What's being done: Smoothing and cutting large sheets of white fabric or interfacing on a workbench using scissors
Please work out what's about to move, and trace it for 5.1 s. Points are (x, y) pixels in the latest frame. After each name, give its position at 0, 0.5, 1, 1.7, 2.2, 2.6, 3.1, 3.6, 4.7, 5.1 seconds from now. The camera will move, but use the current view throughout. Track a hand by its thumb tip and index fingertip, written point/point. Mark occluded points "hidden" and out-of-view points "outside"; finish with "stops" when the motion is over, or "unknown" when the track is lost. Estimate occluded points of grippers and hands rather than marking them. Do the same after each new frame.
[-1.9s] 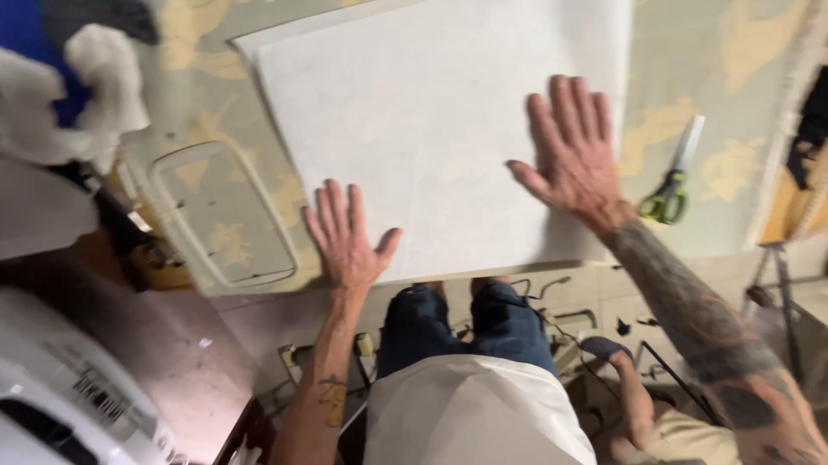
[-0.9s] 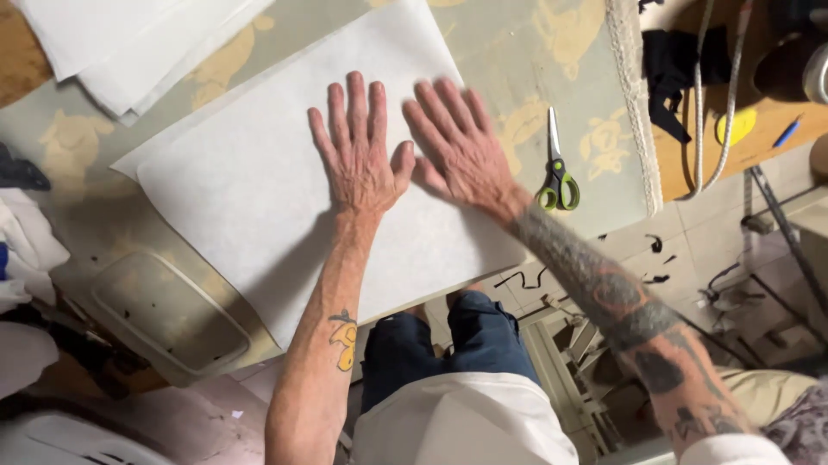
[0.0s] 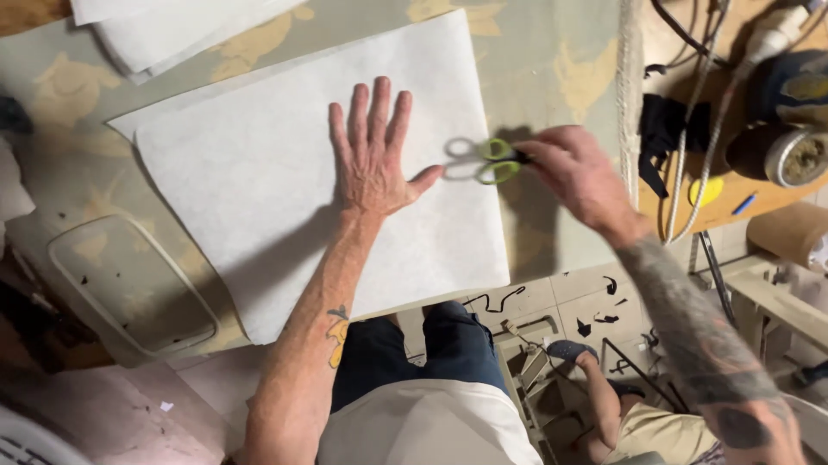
green and black scissors: (514, 158) (450, 71) (463, 115) (521, 255) (461, 78) (480, 132) (499, 190) (523, 265) (478, 18) (472, 44)
left hand: (446, 170)/(403, 92) (438, 170)/(399, 93) (444, 171)/(399, 96) (447, 168)/(410, 98) (450, 170)/(403, 90) (449, 172)/(437, 69) (455, 182)/(443, 69) stops
right hand: (530, 152)/(520, 154) (455, 104)/(438, 81) (477, 146)/(450, 131) (530, 278)/(506, 263) (471, 115)/(455, 86) unknown

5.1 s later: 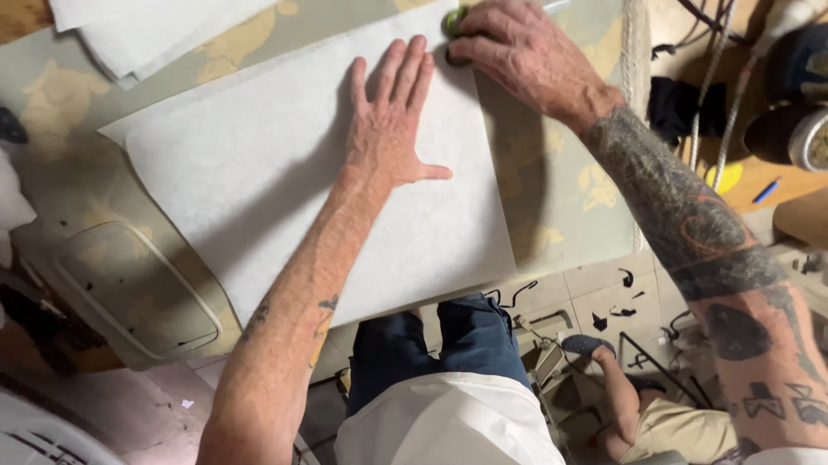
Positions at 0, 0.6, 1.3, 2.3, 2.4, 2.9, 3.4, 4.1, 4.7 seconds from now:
green and black scissors: (461, 26) (539, 274) (557, 356) (505, 321) (504, 318) (500, 311) (500, 309) (500, 288) (486, 308)
white interfacing sheet: (317, 174) (317, 174) (317, 174) (317, 174) (317, 174) (331, 171) (334, 171) (342, 176) (347, 194)
left hand: (449, 176)/(429, 53) (459, 179)/(434, 66) (539, 375)/(540, 348) (509, 281)/(509, 260) (512, 278)/(510, 261) (506, 277)/(505, 266) (503, 275)/(502, 264) (522, 274)/(520, 272) (507, 294)/(509, 294)
right hand: (469, 68)/(450, 46) (549, 288)/(525, 282) (580, 367)/(586, 332) (510, 353)/(488, 337) (522, 345)/(485, 333) (520, 337)/(481, 327) (519, 335)/(480, 324) (515, 311)/(497, 293) (501, 332)/(481, 309)

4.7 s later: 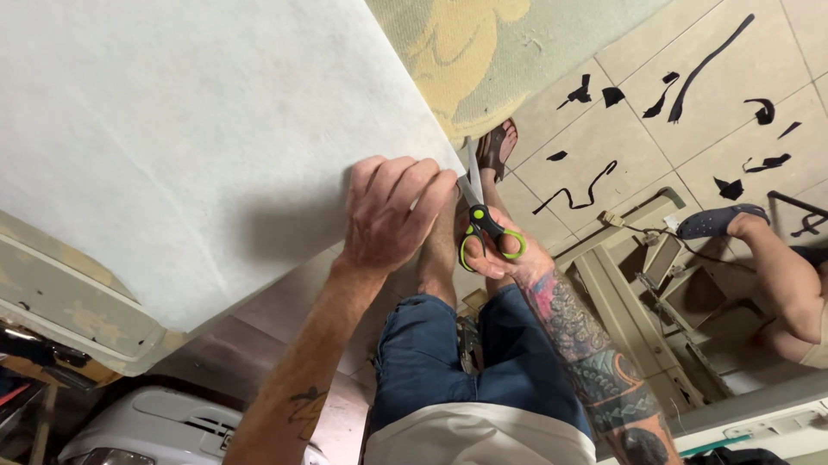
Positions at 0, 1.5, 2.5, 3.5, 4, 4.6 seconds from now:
green and black scissors: (479, 216) (467, 215) (456, 191) (452, 167) (448, 165) outside
white interfacing sheet: (207, 116) (210, 124) (253, 165) (278, 231) (311, 270) (314, 264)
left hand: (449, 177)/(452, 176) (451, 225)/(454, 225) (464, 349)/(463, 348) (473, 416)/(469, 427) (424, 446)/(446, 453) outside
right hand: (511, 244)/(473, 219) (498, 238)/(464, 252) (481, 223)/(446, 224) (473, 196)/(431, 200) (466, 190)/(439, 190) (476, 32)/(511, 33)

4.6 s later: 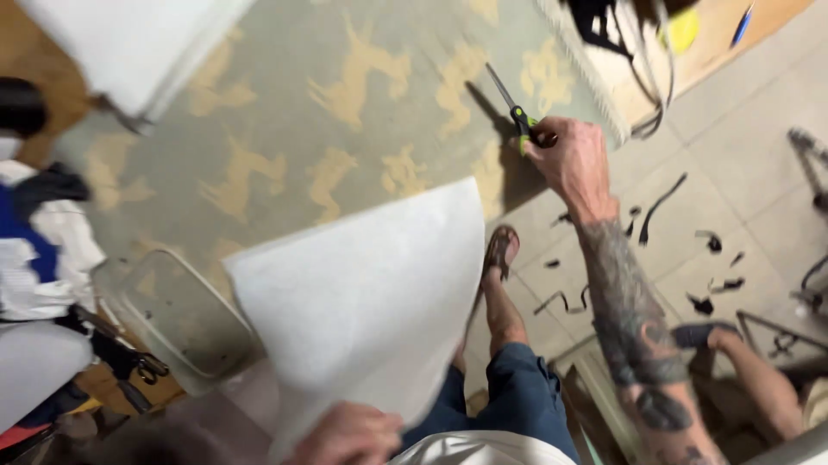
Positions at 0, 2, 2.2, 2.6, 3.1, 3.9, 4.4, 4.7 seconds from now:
white interfacing sheet: (362, 304) outside stops
long white interfacing sheet: hidden outside outside outside outside (274, 207) (467, 53) (400, 101)
left hand: (388, 446)/(389, 439) outside/(14, 374) outside/(9, 356) outside outside (144, 349)/(77, 327) (289, 268)/(248, 270) (269, 259)/(247, 252)

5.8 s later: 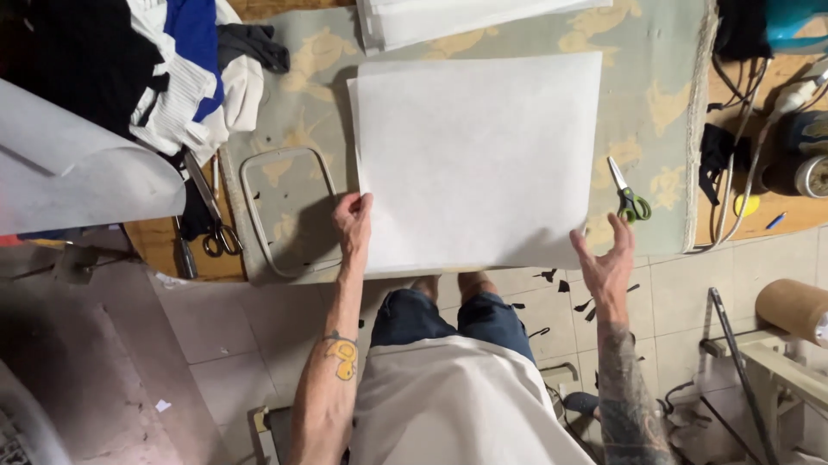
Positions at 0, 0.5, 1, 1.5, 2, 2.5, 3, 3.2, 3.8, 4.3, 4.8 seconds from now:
green and black scissors: (626, 194) (626, 194) (626, 194) (626, 194) (626, 194) (626, 194) (626, 194) (626, 194) (659, 184) (597, 140) (596, 66)
left hand: (370, 200)/(365, 198) (361, 197)/(357, 194) (369, 203)/(362, 185) (411, 153)/(386, 119) (390, 161)/(377, 128) (408, 158)/(382, 124) (461, 155)/(441, 110) (545, 146)/(539, 99) (553, 158)/(552, 98) (547, 159)/(549, 96) (557, 147)/(539, 99)
right hand: (564, 238)/(602, 218) (566, 201)/(587, 192) (568, 210)/(598, 186) (565, 204)/(595, 184) (571, 196)/(592, 179) (557, 168)/(557, 138) (532, 144)/(554, 105) (534, 147)/(554, 106) (660, 206)/(647, 182) (585, 163)/(579, 138) (579, 96)/(575, 67)

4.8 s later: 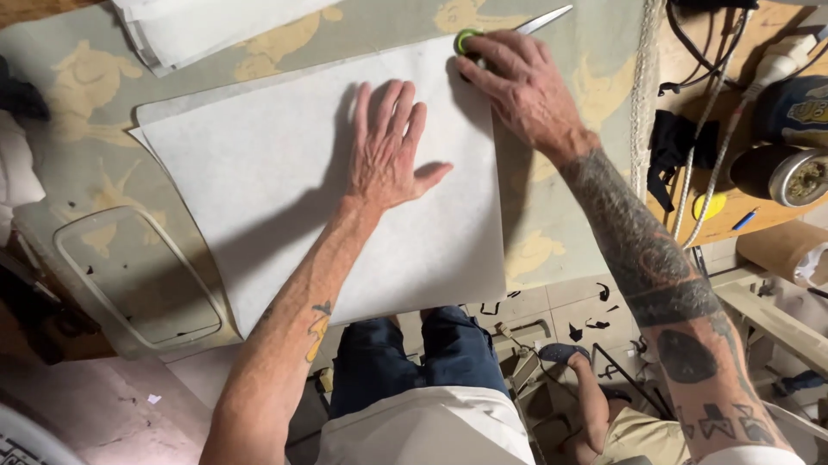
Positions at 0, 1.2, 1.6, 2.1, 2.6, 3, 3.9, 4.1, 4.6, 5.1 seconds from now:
green and black scissors: (502, 39) (536, 264) (510, 218) (490, 38) (534, 230) (543, 279) (528, 384) (509, 386) (491, 319) (482, 300)
long white interfacing sheet: (336, 194) (336, 194) (336, 194) (336, 194) (336, 194) (336, 194) (336, 194) (336, 194) (350, 196) (358, 192)
left hand: (452, 168)/(420, 104) (470, 176)/(460, 92) (469, 175)/(455, 87) (462, 173)/(451, 86) (475, 179)/(456, 90) (478, 182)/(470, 106) (539, 379)/(545, 380) (542, 384)/(552, 382) (506, 290)/(512, 279) (511, 290)/(515, 281)
right hand: (477, 90)/(460, 54) (527, 299)/(507, 288) (496, 259)/(486, 225) (497, 57)/(496, 44) (524, 271)/(511, 244) (538, 313)/(521, 298) (552, 388)/(543, 379) (512, 402)/(506, 388) (521, 343)/(495, 334) (506, 322)/(480, 316)

